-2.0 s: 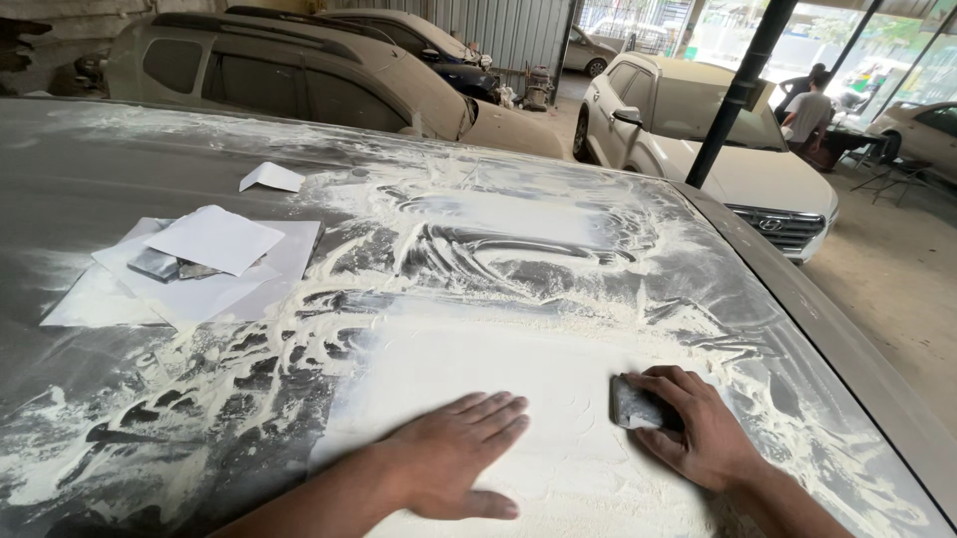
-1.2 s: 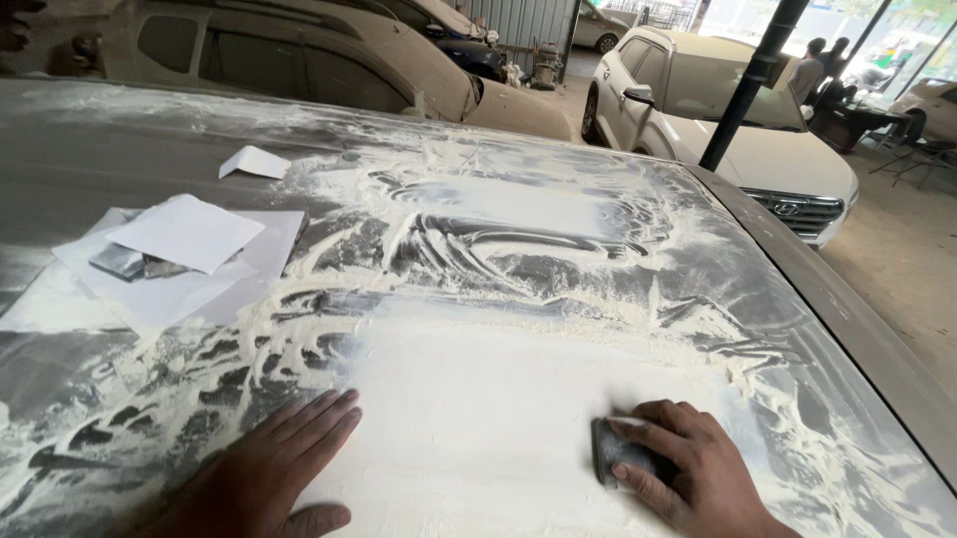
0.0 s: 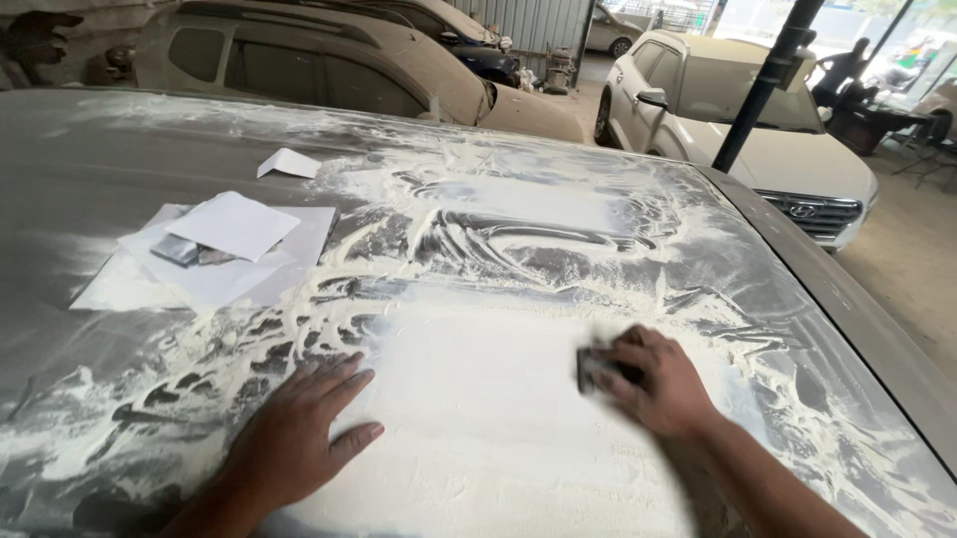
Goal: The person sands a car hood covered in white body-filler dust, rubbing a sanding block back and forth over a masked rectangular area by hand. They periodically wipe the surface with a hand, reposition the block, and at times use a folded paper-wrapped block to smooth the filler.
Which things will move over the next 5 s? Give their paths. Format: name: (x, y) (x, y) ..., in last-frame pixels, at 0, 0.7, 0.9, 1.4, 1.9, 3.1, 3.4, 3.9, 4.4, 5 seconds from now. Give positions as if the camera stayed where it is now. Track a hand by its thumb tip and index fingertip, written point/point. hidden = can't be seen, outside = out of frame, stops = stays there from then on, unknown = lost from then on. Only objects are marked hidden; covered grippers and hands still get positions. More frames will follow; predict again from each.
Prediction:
sandpaper-wrapped sanding block: (603, 371) (598, 358) (622, 423) (627, 403) (642, 357) (600, 365) (601, 417) (566, 365) (540, 332) (499, 398)
left hand: (380, 428)/(371, 366) (385, 430)/(374, 371) (385, 432)/(375, 375) (385, 437)/(373, 382) (375, 437)/(368, 382) (378, 436)/(371, 377) (380, 434)/(370, 375) (387, 433)/(376, 375) (394, 428)/(380, 374) (389, 408)/(379, 372)
right hand: (604, 381)/(600, 354) (602, 376)/(601, 352) (613, 412)/(605, 380) (626, 408)/(610, 376) (644, 373)/(643, 348) (598, 382)/(595, 348) (590, 402)/(582, 368) (562, 374)/(563, 350) (538, 356)/(552, 327) (489, 389)/(492, 359)

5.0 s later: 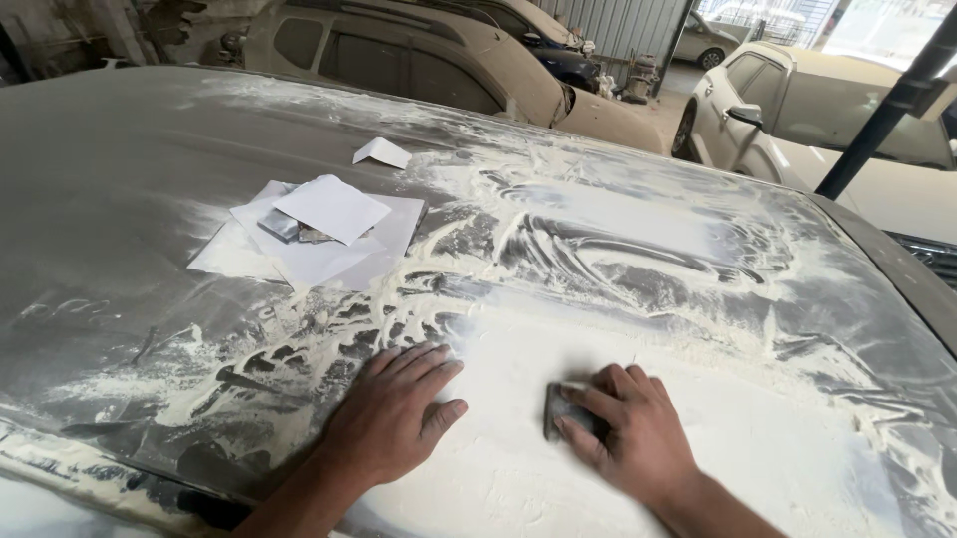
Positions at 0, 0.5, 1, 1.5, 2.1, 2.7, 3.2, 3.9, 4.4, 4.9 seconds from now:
sandpaper-wrapped sanding block: (573, 414) (542, 374) (519, 328) (490, 348) (479, 372) (554, 391) (545, 444) (556, 340) (580, 345) (601, 432)
left hand: (462, 404)/(453, 365) (461, 402)/(453, 357) (439, 366)/(428, 323) (401, 344)/(408, 319) (436, 361)/(426, 327) (529, 429)/(530, 354) (502, 467)/(518, 398) (543, 373)/(554, 311) (563, 383)/(574, 325) (575, 451)/(595, 377)
right hand: (564, 403)/(569, 371) (532, 382)/(545, 356) (514, 350)/(532, 326) (487, 364)/(498, 333) (477, 384)/(485, 355) (573, 460)/(583, 388) (583, 483)/(584, 396) (579, 392)/(581, 365) (609, 399)/(599, 339) (630, 462)/(619, 387)

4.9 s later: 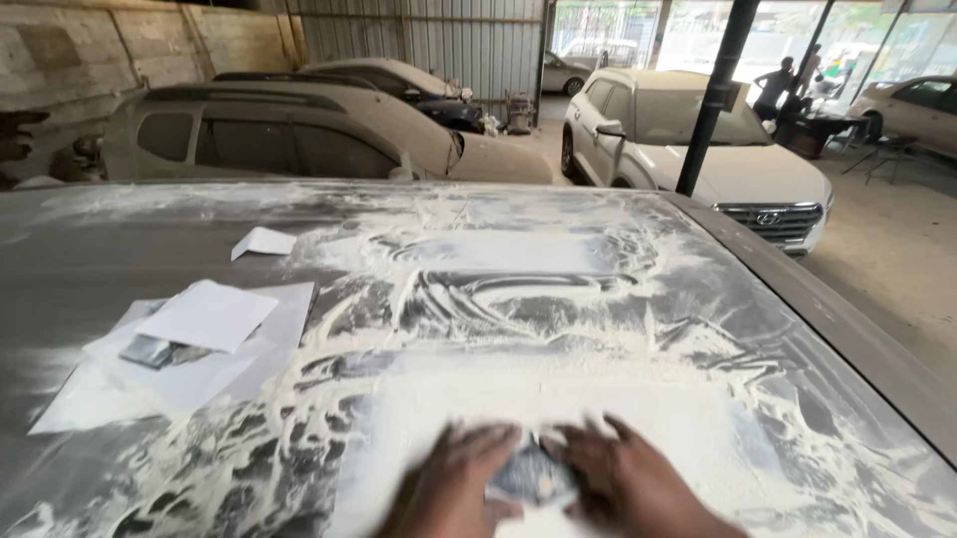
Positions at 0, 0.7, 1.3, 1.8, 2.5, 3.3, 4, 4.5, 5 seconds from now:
sandpaper-wrapped sanding block: (532, 474) (549, 395) (570, 462) (578, 406) (586, 477) (616, 483) (621, 411) (630, 471) (609, 445)
left hand: (511, 503)/(514, 420) (548, 439)/(543, 377) (561, 485)/(565, 411) (570, 443)/(567, 380) (569, 464)/(576, 404) (612, 504)/(605, 413) (609, 435)/(603, 377) (620, 460)/(620, 408) (604, 458)/(604, 400)
right hand: (566, 494)/(538, 423) (588, 447)/(564, 391) (602, 454)/(576, 416) (620, 447)/(598, 398) (605, 448)/(595, 427) (646, 496)/(620, 436) (665, 449)/(641, 390) (660, 461)/(639, 408) (654, 463)/(629, 415)

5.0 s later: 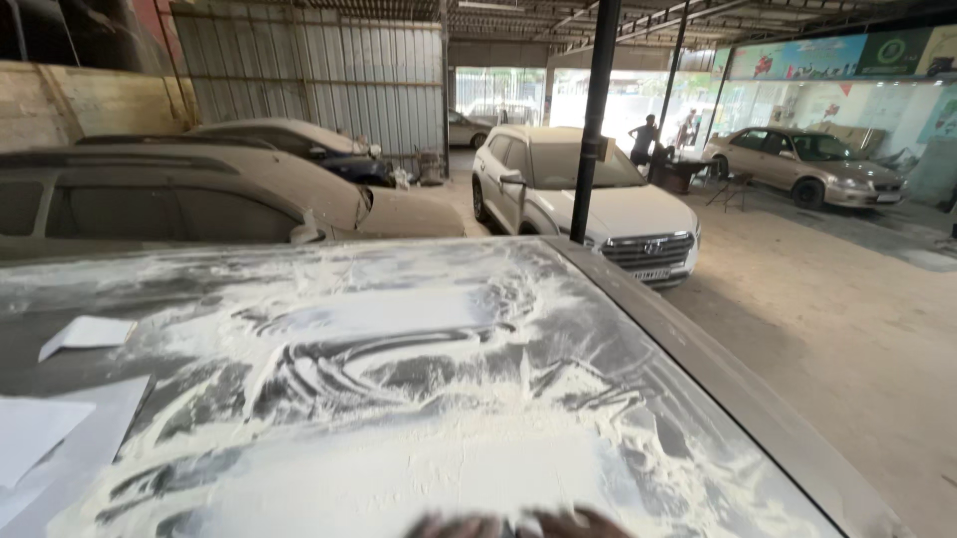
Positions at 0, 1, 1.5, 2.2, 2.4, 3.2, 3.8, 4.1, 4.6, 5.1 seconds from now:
sandpaper-wrapped sanding block: (495, 513) (457, 467) (450, 499) (414, 472) (441, 530) (428, 515) (467, 490) outside (517, 508) (531, 454)
left hand: (490, 529)/(489, 463) (442, 511)/(437, 448) (440, 531)/(435, 456) (406, 498)/(402, 439) (405, 530)/(411, 469) outside/(418, 475) (451, 536)/(455, 467) outside/(487, 488) outside/(498, 472) (525, 491)/(518, 431)
right hand: (539, 525)/(511, 476) (504, 507)/(480, 465) (480, 495)/(469, 476) (466, 500)/(443, 463) (463, 524)/(437, 479) (472, 529)/(446, 476) (515, 522)/(491, 469) outside/(503, 487) (559, 530)/(530, 472) (572, 501)/(548, 443)

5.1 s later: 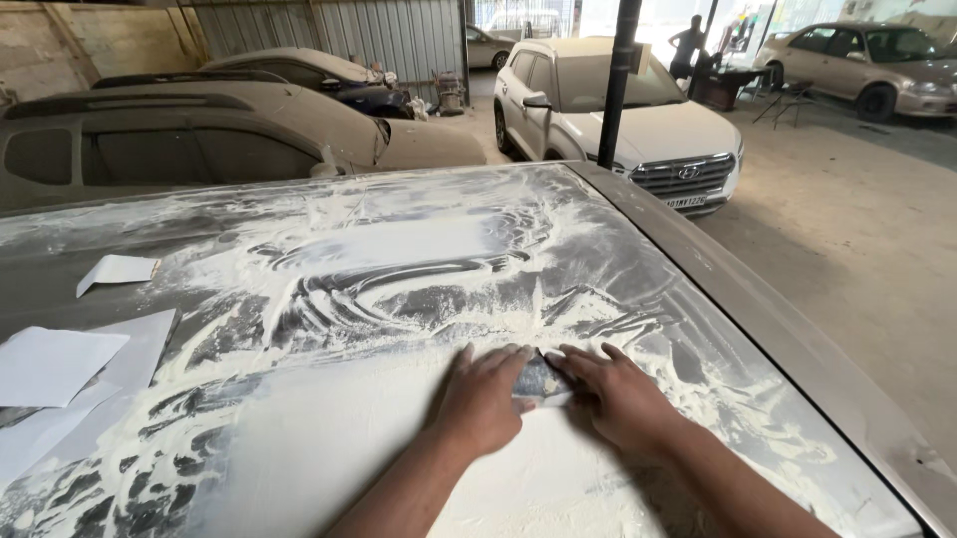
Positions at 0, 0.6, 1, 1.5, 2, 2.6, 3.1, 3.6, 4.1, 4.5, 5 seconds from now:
sandpaper-wrapped sanding block: (540, 378) (569, 425) (542, 433) (519, 469) (735, 483) (778, 429) (527, 407) (387, 448) (389, 449) (385, 520) (351, 442)
left hand: (533, 412)/(527, 356) (556, 454)/(549, 391) (533, 457)/(528, 382) (497, 519)/(491, 441) (487, 439)/(430, 385) (684, 480)/(630, 396) (379, 481)/(329, 427) (377, 432)/(359, 400) (374, 405)/(370, 418) (370, 459)/(363, 476) (337, 391)/(330, 410)
right hand: (580, 421)/(558, 368) (598, 449)/(583, 393) (573, 449)/(553, 404) (554, 494)/(536, 432) (784, 488)/(742, 460) (807, 455)/(758, 439) (571, 421)/(557, 402) (386, 500)/(390, 403) (371, 487)/(389, 400) outside/(386, 460) (350, 473)/(349, 417)

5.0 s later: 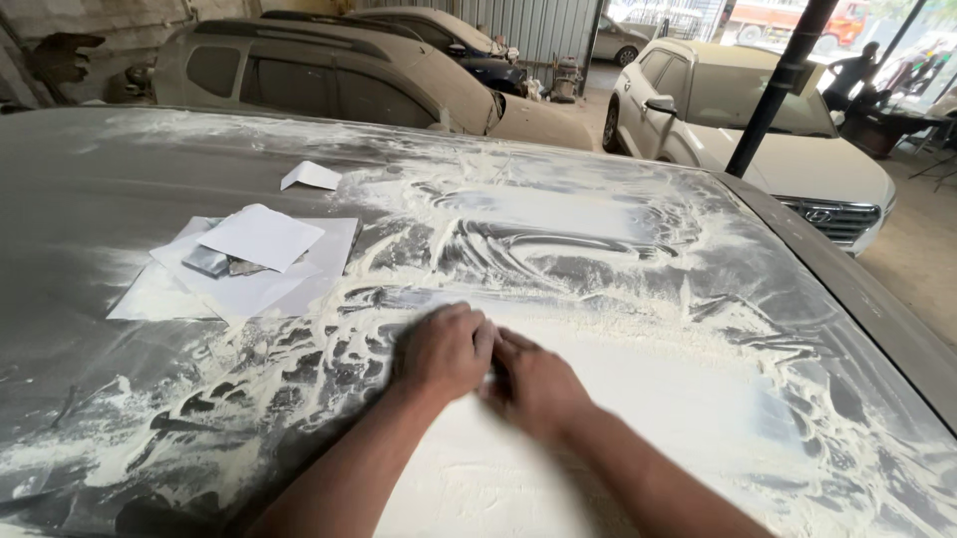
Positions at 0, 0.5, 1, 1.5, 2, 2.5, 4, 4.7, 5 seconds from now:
sandpaper-wrapped sanding block: (492, 374) (484, 383) (487, 408) (498, 426) (505, 433) (517, 401) (565, 380) (603, 374) (618, 447)
left hand: (491, 326)/(478, 341) (483, 338)/(470, 345) (483, 359)/(471, 369) (484, 370)/(474, 375) (498, 365)/(491, 366) (507, 347)/(500, 347) (562, 334)/(551, 335) (598, 336)/(590, 337) (614, 381)/(606, 381)
right hand: (488, 399)/(491, 352) (492, 411)/(493, 378) (489, 420)/(483, 361) (482, 427)/(481, 368) (501, 424)/(488, 361) (521, 413)/(510, 356) (573, 400)/(559, 358) (609, 406)/(594, 361) (616, 443)/(610, 388)

